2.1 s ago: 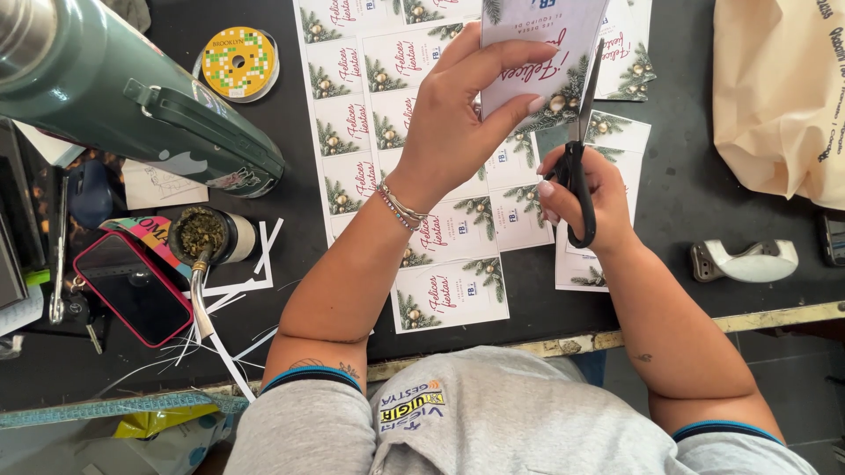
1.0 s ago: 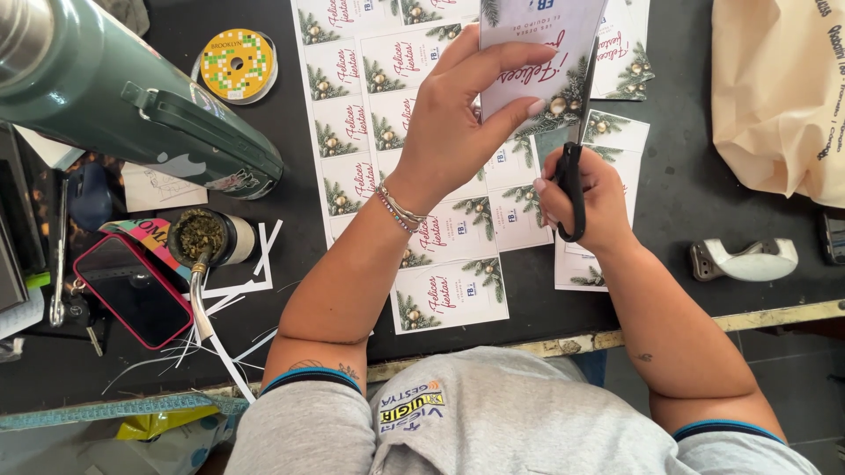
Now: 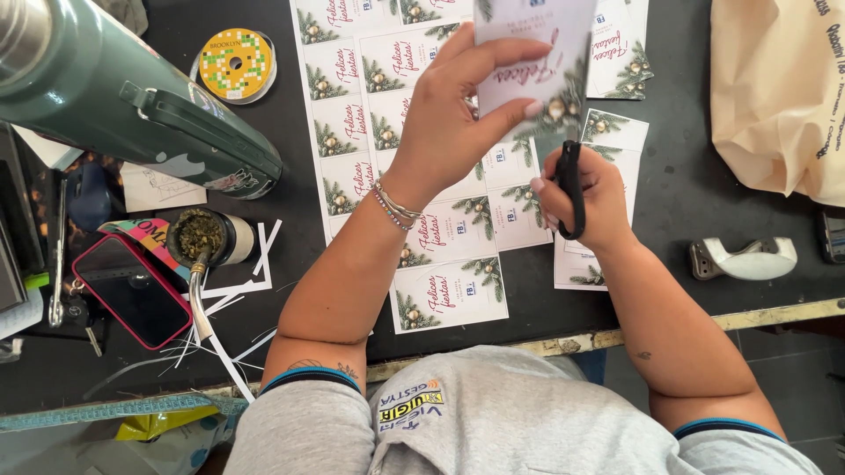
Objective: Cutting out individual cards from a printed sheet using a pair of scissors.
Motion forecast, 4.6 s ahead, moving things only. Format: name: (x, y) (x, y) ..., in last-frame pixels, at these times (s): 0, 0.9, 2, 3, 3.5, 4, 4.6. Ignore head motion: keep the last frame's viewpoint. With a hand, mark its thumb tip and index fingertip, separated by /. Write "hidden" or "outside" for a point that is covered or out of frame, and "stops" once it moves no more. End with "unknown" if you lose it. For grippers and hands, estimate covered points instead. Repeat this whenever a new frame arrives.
black-handled scissors: (573, 145) (604, 166) (600, 154) (644, 133) stops
large Felices fiestas greeting card: (533, 46) (581, 80) (581, 76) (606, 109) stops
left hand: (534, 104)/(542, 50) (562, 146)/(582, 95) (575, 146)/(589, 91) (580, 178)/(607, 117) (584, 181)/(610, 120) stops
right hand: (535, 178)/(550, 183) (569, 175)/(573, 165) (559, 162)/(569, 169) (575, 163)/(596, 146) (578, 188)/(595, 130) (558, 173)/(592, 127) (559, 162)/(593, 128)

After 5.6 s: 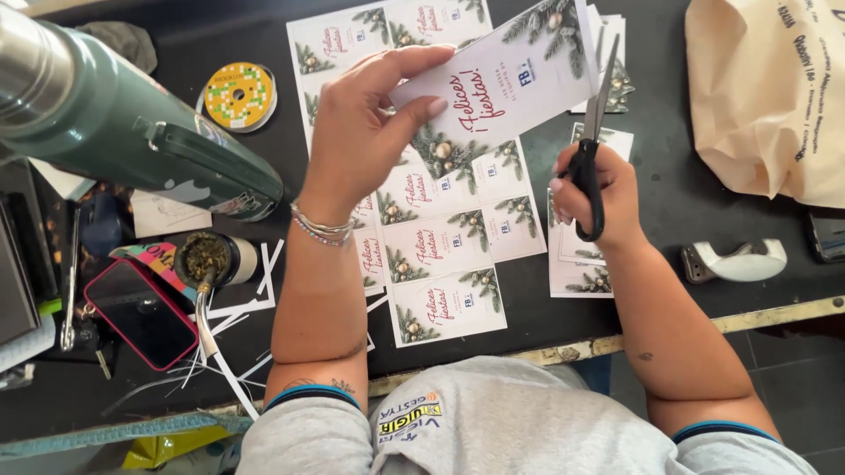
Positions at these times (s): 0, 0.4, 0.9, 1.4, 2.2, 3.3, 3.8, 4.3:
black-handled scissors: (589, 142) (572, 148) (567, 148) (567, 148) (567, 148) (569, 147) (566, 147) (574, 150)
large Felices fiestas greeting card: (499, 84) (480, 101) (476, 101) (477, 103) (480, 103) (479, 105) (478, 106) (488, 117)
left hand: (439, 101)/(445, 56) (419, 98)/(438, 63) (413, 95)/(435, 63) (414, 97)/(437, 66) (416, 101)/(438, 68) (422, 103)/(444, 69) (420, 104)/(446, 70) (431, 115)/(457, 81)
right hand: (554, 181)/(560, 175) (544, 190)/(542, 179) (541, 194)/(537, 177) (541, 196)/(537, 177) (542, 194)/(538, 175) (539, 186)/(544, 183) stops

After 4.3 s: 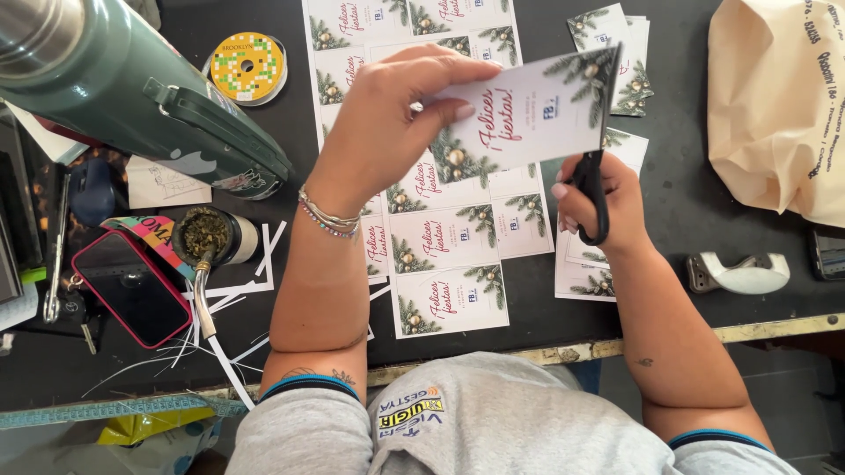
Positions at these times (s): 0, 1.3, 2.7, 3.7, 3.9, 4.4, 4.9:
black-handled scissors: (595, 153) (599, 162) (677, 131) (574, 165) (577, 162) stops
large Felices fiestas greeting card: (523, 112) (531, 130) (582, 88) (541, 39) (549, 44) stops
left hand: (463, 105)/(494, 72) (473, 116)/(505, 83) (578, 146)/(531, 40) (554, 112)/(552, 71) (558, 115)/(557, 76) (558, 118)/(560, 74) (560, 118)/(563, 80)
right hand: (555, 185)/(566, 184) (557, 181)/(570, 184) (601, 151)/(622, 148) (543, 207)/(545, 192) stops

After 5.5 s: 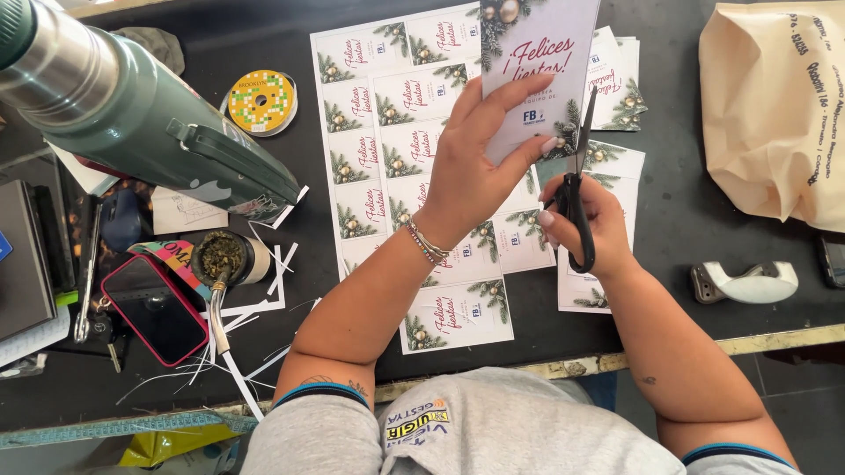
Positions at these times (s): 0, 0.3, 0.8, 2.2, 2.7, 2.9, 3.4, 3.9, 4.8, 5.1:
black-handled scissors: (573, 175) (572, 175) (573, 175) (571, 177) (591, 178) (594, 176) (595, 182) (597, 199) (612, 195) (633, 168)
large Felices fiestas greeting card: (536, 69) (537, 70) (537, 72) (540, 69) (567, 86) (569, 91) (571, 93) (580, 98) (592, 116) (601, 133)
left hand: (545, 139)/(545, 84) (546, 139)/(546, 83) (546, 139)/(544, 83) (547, 143)/(546, 82) (564, 163)/(572, 99) (566, 166)/(575, 101) (565, 168)/(575, 104) (574, 174)/(582, 111) (582, 189)/(595, 125) (589, 202)/(605, 142)
right hand: (541, 213)/(544, 202) (540, 209)/(547, 204) (541, 208)/(550, 205) (537, 207)/(548, 207) (555, 203)/(563, 205) (559, 202)/(566, 202) (556, 198)/(560, 193) (564, 197)/(577, 205) (577, 206)/(582, 198) (577, 193)/(596, 178)

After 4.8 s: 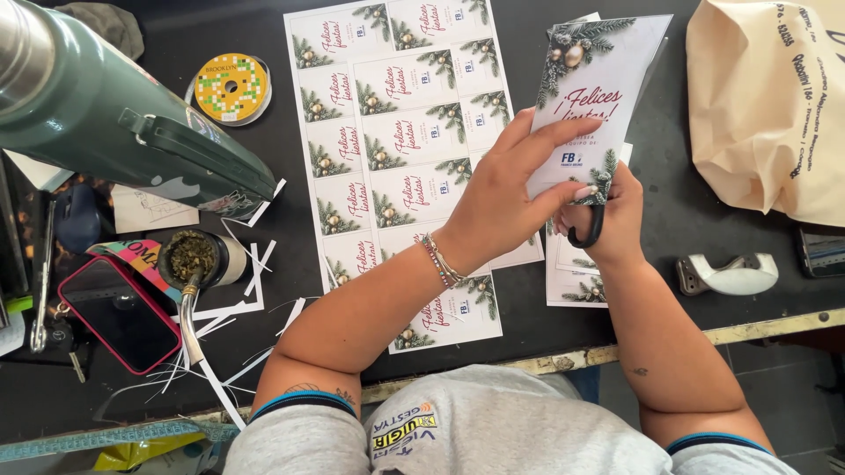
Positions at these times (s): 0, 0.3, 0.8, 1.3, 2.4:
black-handled scissors: (605, 191) (627, 164) (625, 166) (620, 173) (517, 176)
large Felices fiestas greeting card: (589, 111) (597, 128) (596, 130) (594, 132) (463, 196)
left hand: (576, 186)/(592, 120) (583, 200)/(602, 138) (582, 205)/(599, 140) (581, 207)/(600, 140) (468, 229)/(475, 191)
right hand: (569, 202)/(574, 194) (570, 189)/(588, 174) (565, 189)/(588, 177) (560, 185)/(583, 173) (487, 225)/(501, 202)

